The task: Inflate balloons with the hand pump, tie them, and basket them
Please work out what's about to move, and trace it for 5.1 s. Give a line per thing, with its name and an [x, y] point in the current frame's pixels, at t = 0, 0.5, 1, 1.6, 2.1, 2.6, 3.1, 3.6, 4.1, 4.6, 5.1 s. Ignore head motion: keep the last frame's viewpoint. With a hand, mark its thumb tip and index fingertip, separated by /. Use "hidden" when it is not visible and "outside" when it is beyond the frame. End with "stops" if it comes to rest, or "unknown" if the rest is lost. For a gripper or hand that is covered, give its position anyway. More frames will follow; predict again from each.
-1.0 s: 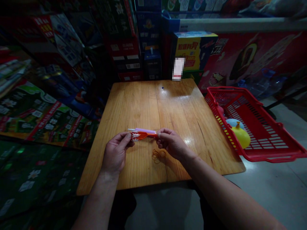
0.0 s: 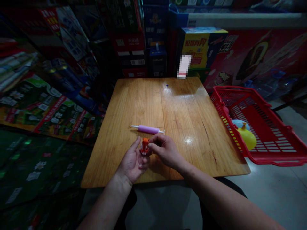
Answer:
orange balloon with white print: [145, 146] [147, 134] [131, 142] [115, 133] [118, 131] [120, 131] [121, 130] [121, 130] [120, 130] [122, 129] [123, 129]
purple hand pump: [148, 130] [148, 130] [148, 130] [147, 130] [148, 139] [146, 139] stops
left hand: [144, 140]/[150, 146] [147, 145]/[158, 157] [134, 139]/[136, 137] [120, 131]/[120, 127] [123, 130]/[123, 126] [128, 130]/[129, 127] stops
right hand: [149, 144]/[150, 145] [150, 137]/[150, 138] [139, 148]/[136, 147] [153, 135]/[152, 132] [154, 144]/[153, 142] [153, 144]/[152, 141] [153, 143]/[152, 141] [152, 143]/[150, 142] [154, 144]/[152, 138] [151, 144]/[150, 143] [151, 146]/[151, 140]

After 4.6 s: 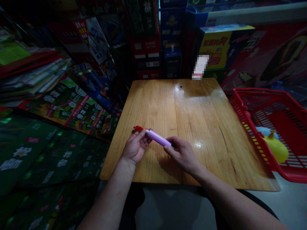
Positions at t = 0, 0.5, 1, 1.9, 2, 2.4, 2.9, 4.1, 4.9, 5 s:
orange balloon with white print: [139, 128] [140, 128] [142, 129] [141, 129] [141, 128] [141, 129] [123, 126] [126, 129] [127, 129] [122, 131]
purple hand pump: [159, 139] [159, 138] [159, 138] [160, 136] [160, 137] [158, 136] [151, 129] [160, 132] [161, 132] [155, 129]
left hand: [145, 131]/[146, 130] [146, 131]/[146, 129] [147, 135]/[146, 130] [147, 134]/[147, 129] [147, 135]/[146, 129] [146, 131]/[147, 128] [136, 127]/[137, 122] [144, 131]/[146, 125] [145, 131]/[146, 126] [140, 128]/[141, 124]
right hand: [166, 146]/[166, 144] [166, 147]/[166, 141] [167, 146]/[166, 142] [167, 144]/[167, 140] [167, 144]/[166, 141] [165, 144]/[165, 139] [181, 132]/[178, 131] [180, 133]/[179, 130] [180, 132]/[178, 131] [184, 130]/[182, 128]

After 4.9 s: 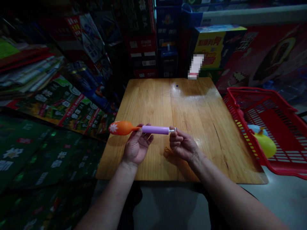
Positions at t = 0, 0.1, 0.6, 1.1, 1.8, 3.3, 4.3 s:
orange balloon with white print: [121, 128] [116, 130] [118, 128] [122, 125] [119, 126] [111, 124] [118, 127]
purple hand pump: [155, 130] [149, 128] [152, 128] [154, 129] [153, 129] [145, 127] [153, 131]
left hand: [140, 129]/[140, 125] [135, 127]/[136, 123] [137, 128]/[137, 123] [140, 129]/[141, 124] [139, 128]/[140, 125] [129, 125]/[132, 122] [139, 130]/[141, 125]

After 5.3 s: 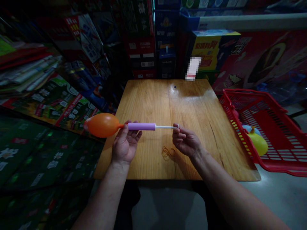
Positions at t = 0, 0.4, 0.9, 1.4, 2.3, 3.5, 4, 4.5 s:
orange balloon with white print: [103, 125] [119, 125] [120, 128] [118, 128] [117, 125] [115, 128] [122, 125] [114, 128]
purple hand pump: [141, 127] [152, 129] [151, 131] [152, 131] [151, 131] [154, 131] stops
left hand: [128, 127]/[131, 122] [136, 127]/[138, 123] [139, 129]/[142, 125] [137, 129]/[139, 125] [136, 128]/[137, 124] [139, 129]/[141, 125] [141, 131]/[143, 127] [137, 130]/[139, 125]
right hand: [177, 129]/[176, 126] [175, 130]/[174, 127] [170, 133]/[167, 131] [170, 134]/[168, 130] [172, 130]/[171, 128] [173, 131]/[171, 129] [171, 132]/[170, 130] [174, 131]/[172, 129]

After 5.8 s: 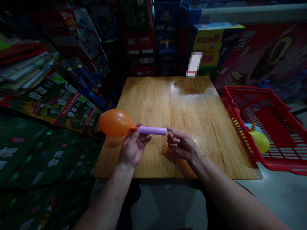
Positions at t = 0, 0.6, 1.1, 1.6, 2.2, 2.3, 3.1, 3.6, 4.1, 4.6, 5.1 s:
orange balloon with white print: [116, 123] [115, 123] [99, 124] [112, 120] [113, 120] [108, 119] [101, 126] [105, 120] [108, 120] [112, 121] [106, 123]
purple hand pump: [153, 130] [153, 130] [141, 126] [148, 127] [149, 128] [143, 126] [146, 128] [145, 126] [151, 129] stops
left hand: [137, 129]/[139, 124] [136, 128]/[138, 123] [129, 126]/[132, 122] [133, 126]/[134, 123] [133, 126]/[135, 123] [130, 125]/[132, 122] [131, 127]/[134, 122] [130, 126]/[133, 122] [135, 126]/[137, 123] [137, 128]/[139, 124] [134, 128]/[136, 123]
right hand: [172, 131]/[170, 129] [173, 130]/[171, 128] [177, 128]/[175, 126] [176, 128]/[174, 126] [176, 128]/[174, 126] [178, 127]/[176, 125] [176, 128]/[174, 126] [177, 128]/[175, 125] [171, 130]/[169, 128] [169, 131]/[167, 129] [173, 130]/[171, 128]

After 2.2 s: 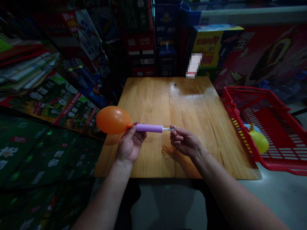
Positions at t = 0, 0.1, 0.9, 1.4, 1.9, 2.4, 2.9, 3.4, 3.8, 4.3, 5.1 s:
orange balloon with white print: [113, 120] [108, 119] [102, 126] [106, 120] [109, 120] [112, 121] [107, 123] [97, 122] [113, 120] [118, 121] [107, 120]
purple hand pump: [149, 128] [143, 126] [146, 128] [145, 127] [151, 129] [151, 130] [151, 131] [140, 126] [151, 129] [157, 132] [155, 130]
left hand: [133, 126]/[136, 123] [130, 125]/[133, 122] [131, 127]/[134, 122] [130, 126]/[133, 122] [135, 127]/[137, 123] [137, 128]/[139, 124] [134, 128]/[136, 123] [128, 125]/[130, 121] [137, 128]/[139, 124] [144, 130]/[144, 128] [126, 126]/[130, 126]
right hand: [176, 128]/[174, 126] [178, 127]/[176, 125] [175, 129]/[173, 126] [177, 128]/[175, 126] [171, 130]/[169, 128] [169, 131]/[167, 129] [173, 130]/[171, 128] [179, 127]/[176, 125] [171, 129]/[167, 128] [164, 135]/[162, 132] [160, 135]/[160, 129]

